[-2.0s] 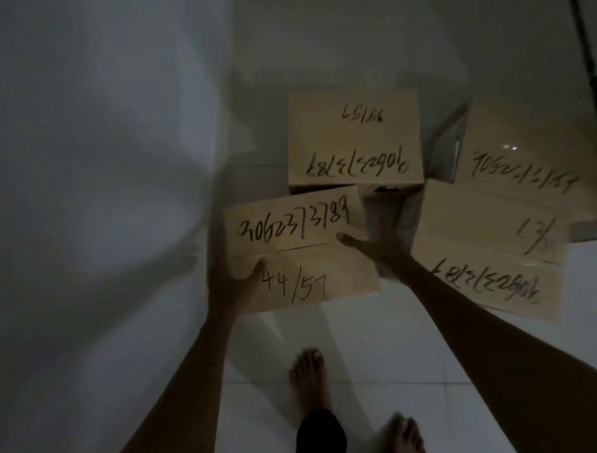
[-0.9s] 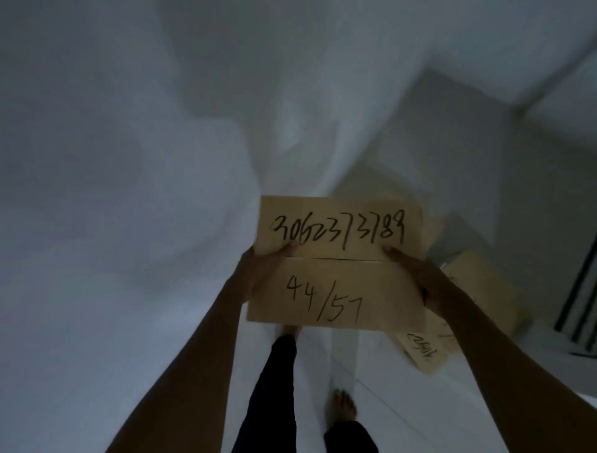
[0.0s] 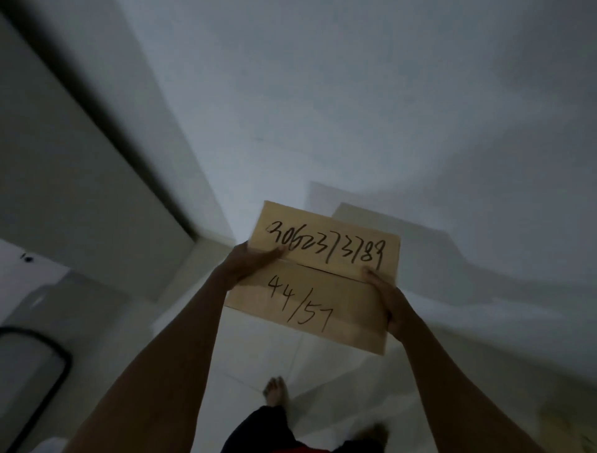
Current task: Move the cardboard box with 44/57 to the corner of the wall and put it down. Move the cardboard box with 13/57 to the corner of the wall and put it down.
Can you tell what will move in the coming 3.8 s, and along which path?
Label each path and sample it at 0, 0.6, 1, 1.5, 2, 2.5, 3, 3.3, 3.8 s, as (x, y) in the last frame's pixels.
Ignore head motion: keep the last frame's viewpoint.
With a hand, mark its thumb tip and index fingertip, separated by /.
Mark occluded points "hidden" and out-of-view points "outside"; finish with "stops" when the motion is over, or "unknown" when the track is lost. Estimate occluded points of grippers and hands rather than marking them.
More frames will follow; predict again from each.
cardboard box marked 44/57: (317, 275) (202, 241) (199, 244) (212, 258) (212, 256) (207, 254) stops
left hand: (286, 251)/(275, 249) (153, 214)/(154, 223) (166, 219)/(157, 227) (188, 244)/(176, 239) (198, 250)/(193, 241) (195, 254)/(188, 240) (173, 214)/(170, 199) (188, 220)/(196, 205) (369, 354)/(384, 321)
right hand: (359, 271)/(361, 273) (218, 221)/(234, 228) (207, 226)/(223, 234) (220, 249)/(229, 253) (219, 252)/(230, 255) (215, 250)/(224, 251) (213, 217)/(237, 223) (239, 230)/(273, 233) (433, 439)/(465, 452)

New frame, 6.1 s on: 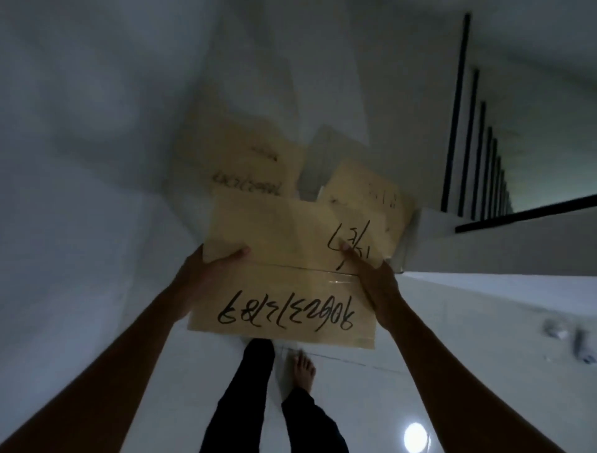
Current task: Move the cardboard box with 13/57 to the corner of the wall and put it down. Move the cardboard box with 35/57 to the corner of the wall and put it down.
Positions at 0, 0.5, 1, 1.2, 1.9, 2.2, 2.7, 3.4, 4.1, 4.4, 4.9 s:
cardboard box marked 13/57: (291, 268) outside hidden hidden outside outside outside outside outside stops

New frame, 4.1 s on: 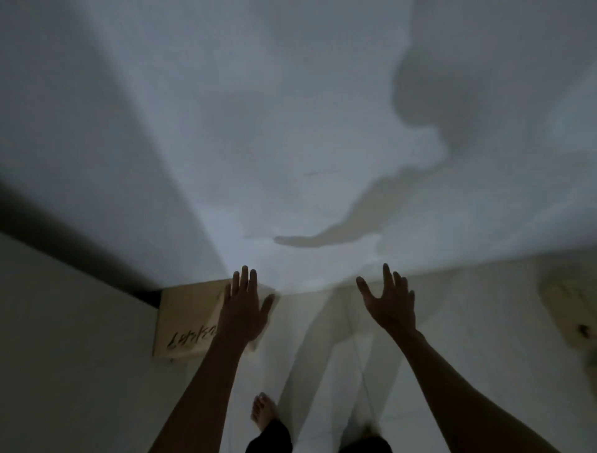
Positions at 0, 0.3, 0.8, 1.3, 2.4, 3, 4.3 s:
cardboard box marked 35/57: (571, 313) (571, 313) (571, 313) (571, 313) (569, 322) (580, 317) (447, 290)
left hand: (275, 291)/(250, 268) (430, 306)/(400, 263) outside outside outside outside (479, 282)/(419, 293)
right hand: (360, 278)/(389, 263) (558, 336)/(592, 319) outside outside outside outside (518, 270)/(497, 268)

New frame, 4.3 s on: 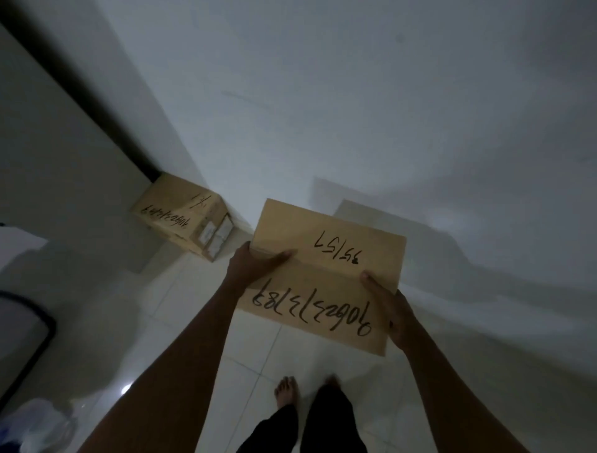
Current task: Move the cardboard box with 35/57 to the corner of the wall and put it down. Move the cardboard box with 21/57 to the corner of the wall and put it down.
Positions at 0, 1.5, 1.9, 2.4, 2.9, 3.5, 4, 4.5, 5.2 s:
cardboard box marked 35/57: (322, 275) (246, 247) (244, 245) (238, 246) stops
left hand: (294, 250)/(268, 246) (227, 246)/(222, 231) (226, 245)/(221, 229) (223, 212)/(225, 190) (341, 358)/(353, 311) outside outside outside outside
right hand: (361, 276)/(364, 274) (252, 246)/(261, 255) (255, 249)/(270, 252) (264, 227)/(296, 225) outside outside outside outside outside

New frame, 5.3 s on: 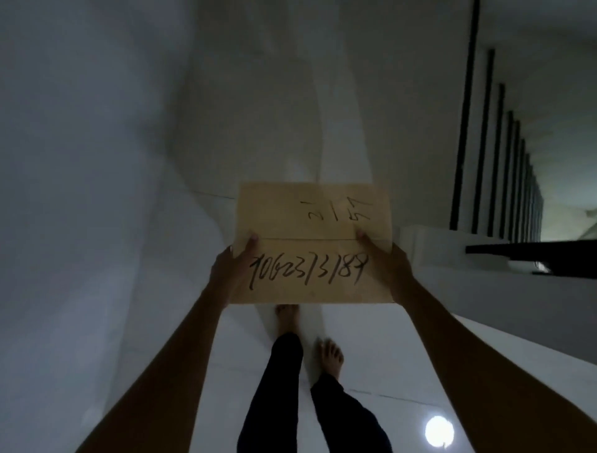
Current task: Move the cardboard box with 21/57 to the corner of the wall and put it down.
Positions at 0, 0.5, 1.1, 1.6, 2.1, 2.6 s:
cardboard box marked 21/57: (313, 243) (138, 441) outside outside outside outside
left hand: (257, 235)/(252, 249) outside unknown
right hand: (357, 231)/(364, 240) outside unknown

